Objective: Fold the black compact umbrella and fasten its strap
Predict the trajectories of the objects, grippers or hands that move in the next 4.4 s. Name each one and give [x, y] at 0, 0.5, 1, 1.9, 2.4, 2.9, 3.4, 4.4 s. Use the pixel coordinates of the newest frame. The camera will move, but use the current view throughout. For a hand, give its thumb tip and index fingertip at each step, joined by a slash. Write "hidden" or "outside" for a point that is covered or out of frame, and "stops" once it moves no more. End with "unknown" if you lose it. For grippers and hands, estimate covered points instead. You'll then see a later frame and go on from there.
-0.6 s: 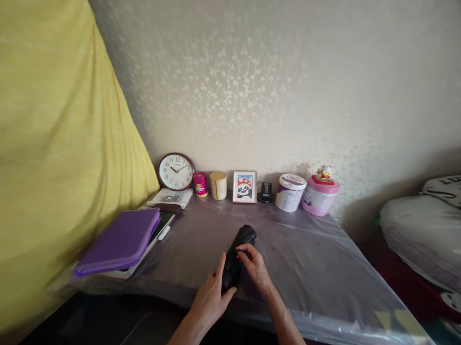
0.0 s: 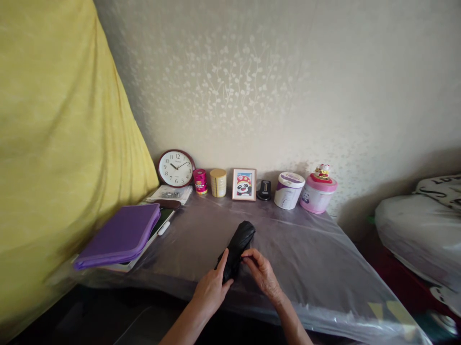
black compact umbrella: [236, 253] [235, 254] [236, 253] [237, 254] [233, 252] [232, 253] [232, 255] [221, 248]
left hand: [229, 279]/[225, 251] [227, 280]/[226, 253] [228, 280]/[226, 253] [217, 290]/[223, 258] [215, 289]/[227, 263] [215, 293]/[226, 260] [213, 291]/[225, 259] [205, 276]/[205, 250]
right hand: [246, 257]/[242, 257] [240, 249]/[235, 250] [236, 245]/[233, 242] [248, 242]/[244, 242] [232, 247]/[234, 241] [232, 245]/[233, 242] [239, 243]/[238, 248] [264, 257]/[262, 259]

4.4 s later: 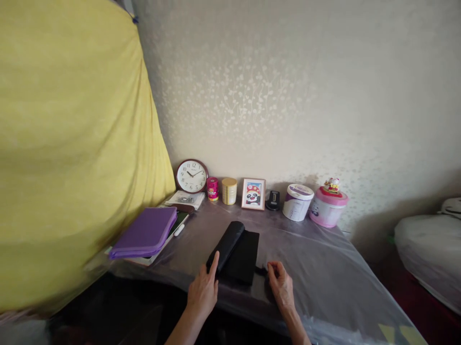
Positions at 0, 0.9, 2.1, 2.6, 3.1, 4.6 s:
black compact umbrella: [229, 252] [234, 260] [244, 247] [235, 249] [229, 250] [245, 264]
left hand: [214, 277]/[215, 253] [212, 287]/[210, 262] [212, 277]/[203, 292] unknown

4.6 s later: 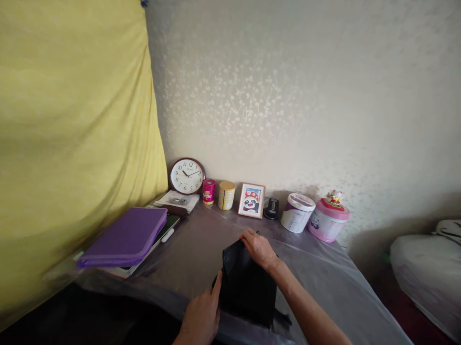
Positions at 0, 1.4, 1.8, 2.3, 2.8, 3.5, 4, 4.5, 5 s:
black compact umbrella: [243, 283] [243, 277] [242, 277] [243, 279] [243, 275] [240, 273] [239, 272] stops
left hand: [214, 309]/[221, 273] [218, 317]/[228, 275] [219, 316]/[222, 277] [220, 316]/[221, 280] [226, 309]/[221, 278] [223, 309]/[219, 279] [223, 308]/[219, 279] [221, 312]/[233, 281] [222, 311]/[229, 282]
right hand: [243, 238]/[241, 241] [245, 259]/[240, 248] [250, 240]/[247, 237] [245, 245]/[243, 245] [280, 278]/[278, 275] [248, 262]/[249, 252] [229, 259]/[235, 246] [229, 262]/[233, 248] [234, 275]/[226, 271]

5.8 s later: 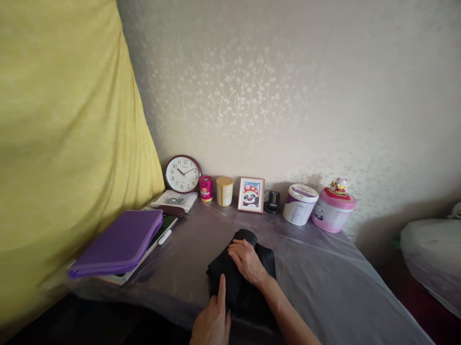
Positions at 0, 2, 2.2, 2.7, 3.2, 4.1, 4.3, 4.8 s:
left hand: [224, 310]/[222, 276] [220, 307]/[212, 278] [220, 310]/[217, 276] [215, 313]/[230, 275] [219, 308]/[220, 272] [219, 306]/[224, 289] [218, 308]/[218, 276] [219, 303]/[214, 272]
right hand: [234, 249]/[229, 245] [228, 243]/[234, 235] [228, 244]/[234, 235] [226, 245]/[227, 238] [228, 264]/[222, 257] [208, 281]/[208, 287] [225, 256]/[221, 256] [275, 252]/[273, 248]

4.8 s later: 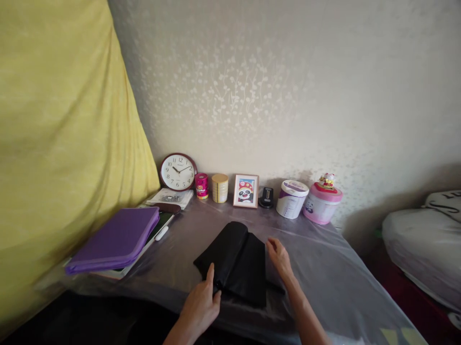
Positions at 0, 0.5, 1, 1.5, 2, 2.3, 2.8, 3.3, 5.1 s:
black compact umbrella: [230, 260] [230, 259] [230, 259] [228, 260] [226, 262] [226, 260] [227, 259] [226, 257] [250, 263]
left hand: [217, 290]/[211, 263] [216, 286]/[210, 262] [217, 289]/[210, 263] [217, 291]/[212, 264] [216, 292]/[210, 267] [214, 300]/[221, 265] [212, 294]/[225, 264] [216, 290]/[213, 261] [227, 293]/[222, 299]
right hand: [269, 243]/[267, 240] [260, 244]/[259, 248] [261, 240]/[258, 245] [241, 226]/[239, 225] [232, 227]/[232, 224] [232, 228]/[232, 225] [227, 231]/[228, 225] [221, 256]/[214, 254] unknown

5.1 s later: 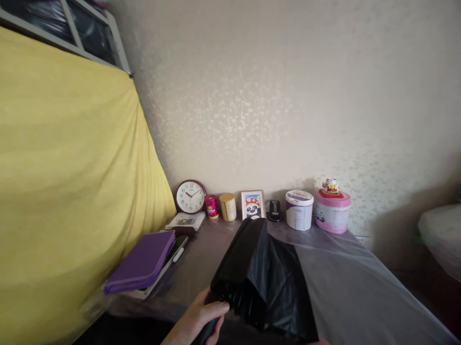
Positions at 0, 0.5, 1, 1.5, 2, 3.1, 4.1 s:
black compact umbrella: [249, 273] [239, 272] [241, 273] [243, 274] [240, 275] stops
left hand: [227, 302]/[224, 309] [228, 301]/[227, 300] [228, 301]/[222, 292] [227, 306]/[220, 288] [226, 306]/[221, 288] [223, 312]/[226, 276] [224, 315]/[223, 282]

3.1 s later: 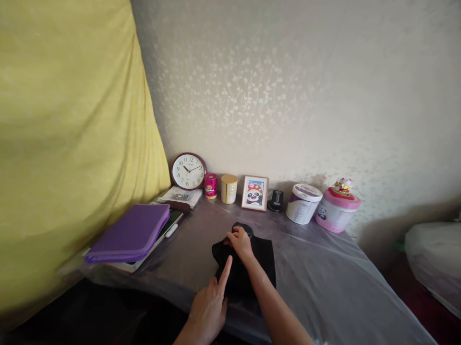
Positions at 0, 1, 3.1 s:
left hand: [221, 297]/[226, 262] [220, 299]/[221, 266] [222, 296]/[217, 269]

